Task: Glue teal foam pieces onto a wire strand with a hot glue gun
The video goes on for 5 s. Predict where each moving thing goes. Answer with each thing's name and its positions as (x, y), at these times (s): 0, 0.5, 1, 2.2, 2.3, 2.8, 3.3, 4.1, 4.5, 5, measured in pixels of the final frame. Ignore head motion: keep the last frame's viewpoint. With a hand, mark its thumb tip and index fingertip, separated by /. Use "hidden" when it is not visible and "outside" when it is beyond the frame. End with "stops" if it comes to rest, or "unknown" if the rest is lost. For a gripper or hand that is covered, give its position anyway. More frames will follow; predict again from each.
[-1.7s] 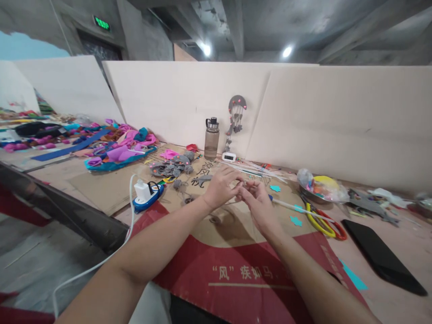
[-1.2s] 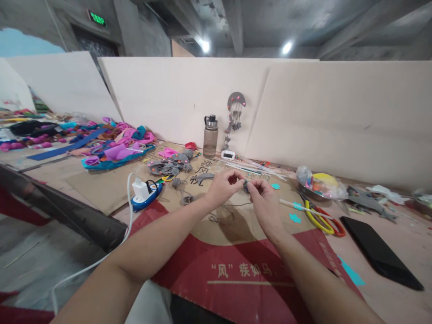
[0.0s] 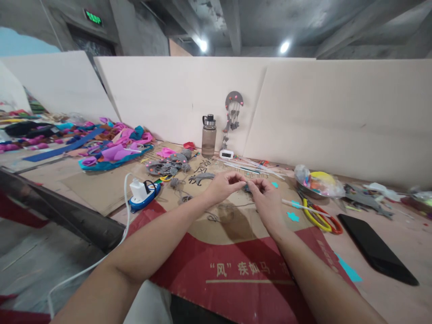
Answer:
blue hot glue gun: hidden hidden hidden (256, 191) (257, 193) (257, 181) (258, 172) (252, 175) stops
wire strand with teal foam piece: (246, 186) (246, 188) (241, 185) (210, 150) (212, 151) (216, 152) (225, 157) (230, 162) stops
left hand: (245, 184)/(245, 185) (248, 185)/(246, 186) (241, 182)/(239, 182) (206, 148)/(205, 151) (208, 148)/(208, 151) (213, 149)/(213, 151) (221, 154)/(221, 155) (229, 159)/(227, 162) stops
right hand: (248, 181)/(248, 185) (248, 184)/(248, 187) (246, 185)/(246, 186) (254, 194)/(258, 197) (257, 199)/(262, 200) (257, 190)/(259, 192) (250, 184)/(251, 182) (247, 188)/(247, 183) stops

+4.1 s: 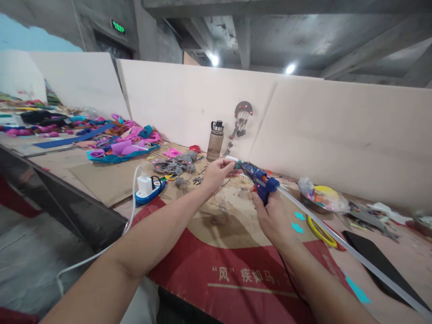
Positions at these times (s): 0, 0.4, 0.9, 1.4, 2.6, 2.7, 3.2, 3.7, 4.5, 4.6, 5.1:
blue hot glue gun: (261, 179) (260, 179) (260, 179) (259, 180) (261, 181) (260, 181) (263, 181) (262, 181) (257, 194) stops
wire strand with teal foam piece: (238, 166) (239, 166) (238, 165) (239, 164) (238, 165) (238, 164) (238, 164) (238, 164) (243, 171) (244, 172) (251, 187)
left hand: (238, 162)/(235, 165) (239, 162)/(236, 166) (239, 162)/(235, 165) (238, 162)/(235, 164) (238, 161)/(234, 165) (238, 161)/(234, 164) (238, 161)/(234, 164) (238, 161)/(234, 164) (238, 169)/(239, 170) (239, 170)/(240, 171) (250, 183)/(252, 185)
right hand: (255, 192)/(255, 188) (254, 192)/(253, 188) (254, 193)/(253, 189) (254, 193)/(253, 188) (255, 193)/(254, 188) (254, 193)/(254, 188) (256, 193)/(255, 190) (254, 193)/(253, 190) (252, 201)/(258, 206) (255, 200)/(261, 207) (253, 185)/(262, 186)

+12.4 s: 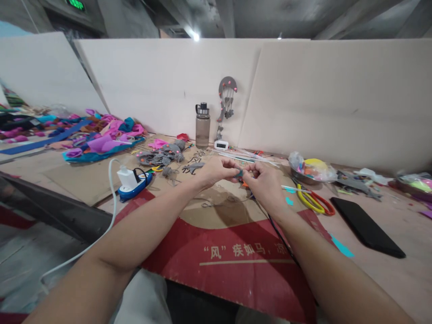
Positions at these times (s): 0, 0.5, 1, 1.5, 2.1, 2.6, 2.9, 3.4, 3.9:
wire strand with teal foam piece: (240, 173) (240, 173) (238, 172) (216, 155) (218, 157) (215, 146) (217, 148) (214, 141) (222, 144)
left hand: (242, 173)/(241, 172) (240, 174)/(241, 172) (238, 172)/(236, 170) (216, 154)/(216, 151) (220, 153)/(220, 151) (215, 145)/(212, 145) (218, 145)/(214, 145) (214, 139)/(210, 139) (221, 143)/(219, 141)
right hand: (244, 172)/(244, 174) (243, 172)/(243, 174) (242, 170)/(244, 171) (240, 173)/(244, 175) (254, 167)/(257, 169) (225, 190)/(223, 192) (216, 199)/(210, 202) (253, 177)/(251, 178) (248, 186)/(253, 187)

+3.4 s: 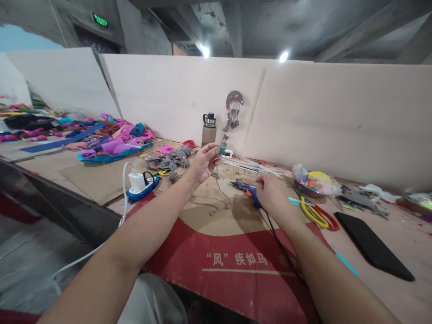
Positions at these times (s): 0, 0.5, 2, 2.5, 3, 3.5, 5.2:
blue hot glue gun: (250, 189) (253, 187) (252, 164) (253, 164) (254, 164) (255, 164) (250, 188)
wire strand with teal foam piece: (221, 150) (229, 154) (227, 156) (228, 157) (227, 156) (228, 157) (247, 178)
left hand: (221, 148)/(217, 148) (228, 153)/(226, 150) (226, 154)/(226, 154) (227, 155)/(227, 155) (226, 154)/(226, 154) (227, 155)/(226, 155) (247, 178)/(247, 178)
right hand: (257, 187)/(255, 188) (251, 195)/(257, 197) (246, 178)/(251, 173) unknown

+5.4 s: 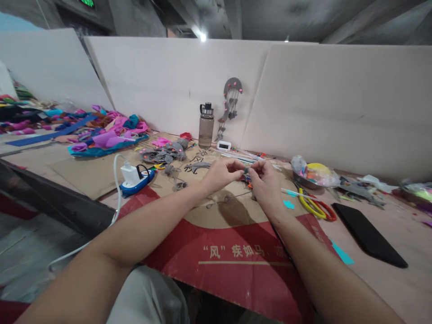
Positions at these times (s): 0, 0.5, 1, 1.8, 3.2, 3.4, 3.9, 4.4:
left hand: (245, 174)/(246, 172) (241, 170)/(242, 171) (242, 169)/(242, 171) (242, 171)/(242, 173) (226, 150)/(221, 159) (225, 153)/(223, 153) (240, 166)/(240, 170) (244, 172)/(244, 172)
right hand: (249, 169)/(252, 169) (246, 171)/(247, 170) (247, 171)/(248, 173) (244, 169)/(248, 169) (245, 170)/(248, 176) stops

